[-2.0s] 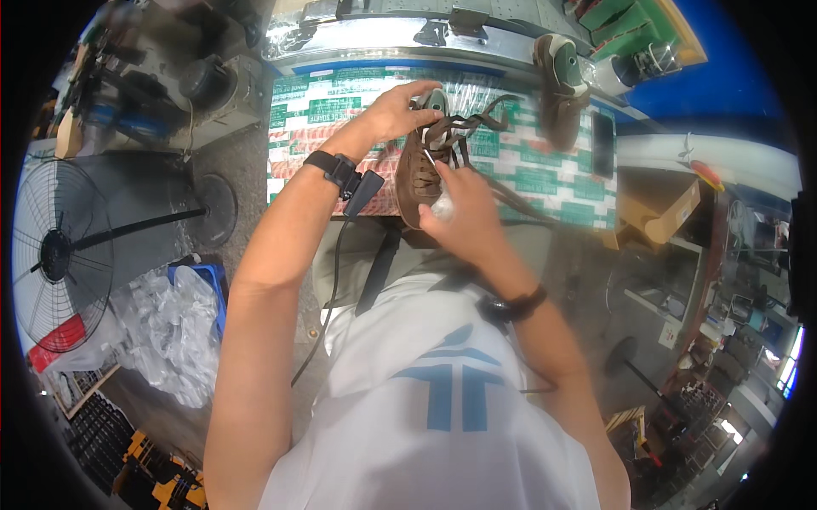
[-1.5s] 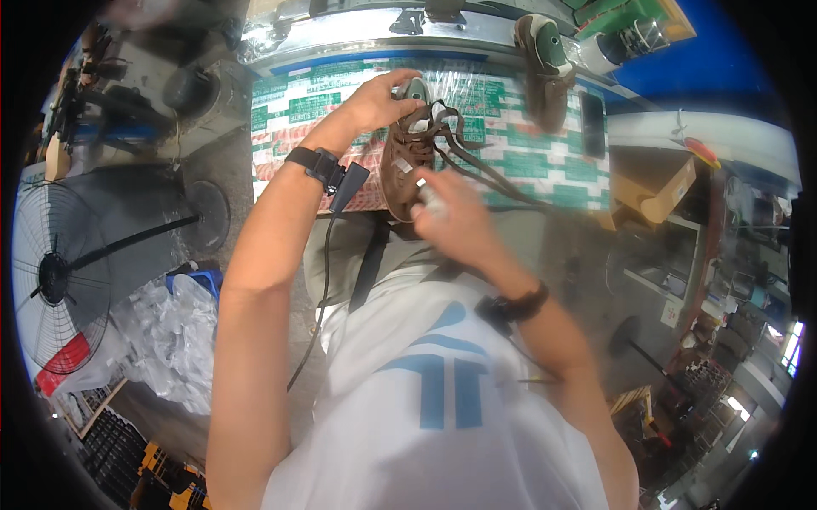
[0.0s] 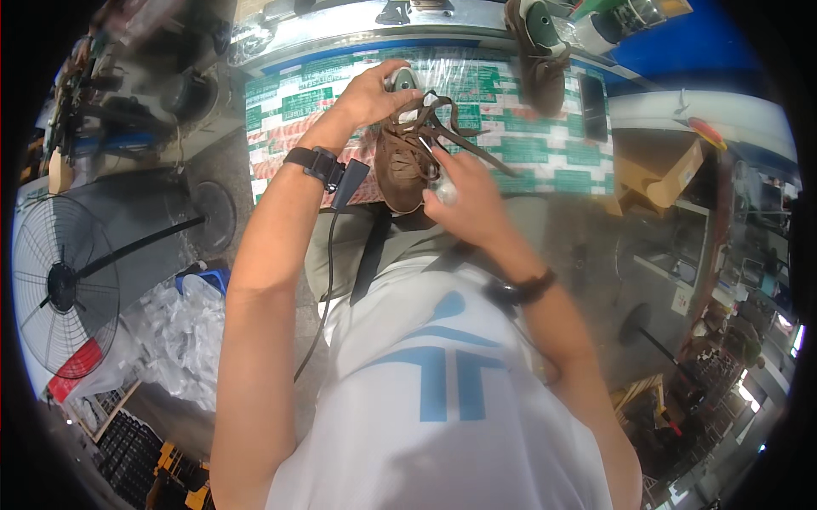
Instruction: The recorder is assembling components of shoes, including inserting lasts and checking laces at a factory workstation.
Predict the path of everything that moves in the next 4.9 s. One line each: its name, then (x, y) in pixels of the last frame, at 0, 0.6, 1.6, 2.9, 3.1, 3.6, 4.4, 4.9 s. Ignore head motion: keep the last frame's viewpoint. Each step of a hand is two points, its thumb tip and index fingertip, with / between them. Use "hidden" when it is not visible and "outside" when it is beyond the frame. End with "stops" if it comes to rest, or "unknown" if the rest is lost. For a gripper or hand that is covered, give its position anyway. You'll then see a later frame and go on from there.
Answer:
brown lace-up shoe with green last: (402, 144) (405, 144) (402, 142) outside outside outside outside hidden
brown lace-up shoe with green last: (540, 54) (540, 54) (540, 54) (540, 54) (540, 54) (545, 54) (397, 145) (389, 142)
white-handled awl: (442, 182) (420, 194) (418, 213) (526, 175) (522, 172) (541, 180) (496, 149) (507, 159)
left hand: (421, 95)/(408, 68) (426, 97)/(412, 69) (422, 99)/(409, 73) outside outside (557, 91)/(519, 58) (386, 161)/(366, 144) (341, 138)/(339, 114)
right hand: (429, 198)/(442, 155) (409, 204)/(418, 153) (405, 227)/(413, 175) (511, 182)/(540, 151) (504, 181)/(532, 150) (515, 187)/(547, 158) (478, 154)/(504, 123) (420, 176)/(418, 148)

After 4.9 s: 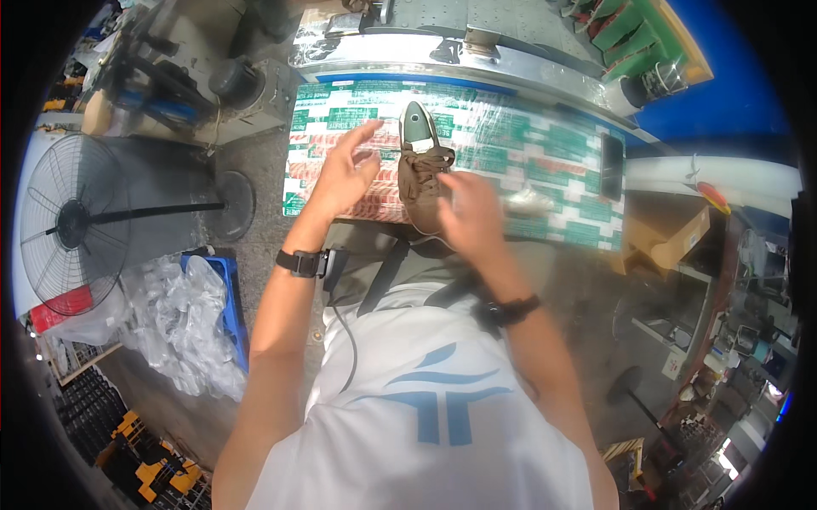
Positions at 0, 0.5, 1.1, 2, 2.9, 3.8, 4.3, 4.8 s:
white-handled awl: (526, 203) (526, 203) (526, 203) (522, 207) (443, 208) (439, 210) (491, 184) (626, 204)
left hand: (380, 155)/(383, 133) (414, 162)/(406, 159) (399, 142)/(402, 137) (396, 159)/(396, 147) (405, 163)/(409, 156) (414, 169)/(411, 160) (421, 155)/(420, 154) (386, 72)/(396, 64)
right hand: (445, 205)/(448, 178) (426, 228)/(420, 197) (428, 230)/(423, 197) (504, 207)/(514, 195) (429, 211)/(431, 197) (423, 209)/(425, 196) (471, 173)/(478, 163) (638, 187)/(639, 181)

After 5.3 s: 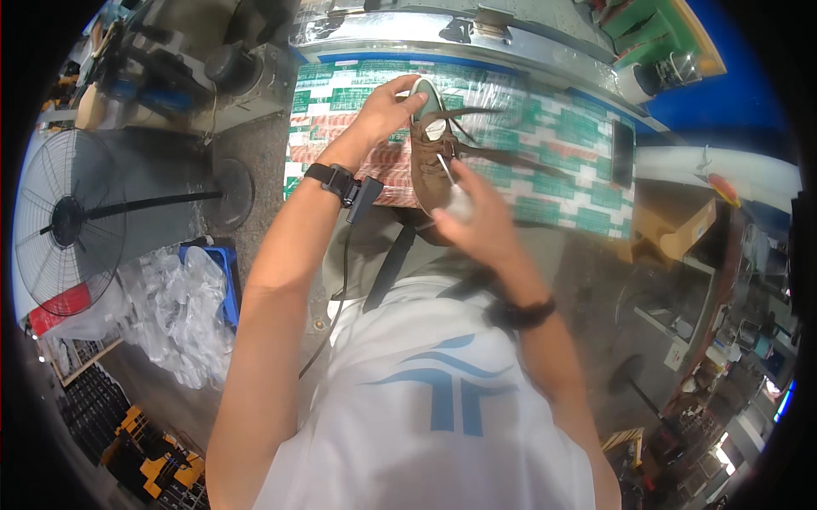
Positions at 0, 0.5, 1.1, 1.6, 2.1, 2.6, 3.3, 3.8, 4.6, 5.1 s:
white-handled awl: (457, 198) (453, 179) (456, 191) (464, 210) (472, 191) (468, 197) (472, 181) (486, 239) (445, 193) (517, 191)
left hand: (427, 98)/(422, 84) (437, 103)/(421, 80) (440, 103)/(425, 79) (443, 108)/(423, 81) (443, 108)/(420, 80) (443, 108)/(420, 80) (441, 107)/(418, 78) (442, 106)/(420, 77) (444, 105)/(423, 75) (421, 131)/(396, 110)
right hand: (439, 212)/(460, 166) (430, 193)/(445, 158) (432, 207)/(447, 170) (451, 219)/(466, 170) (456, 206)/(471, 168) (456, 202)/(474, 164) (454, 186)/(465, 158) (467, 242)/(488, 195) (419, 204)/(438, 163) (505, 198)/(530, 162)

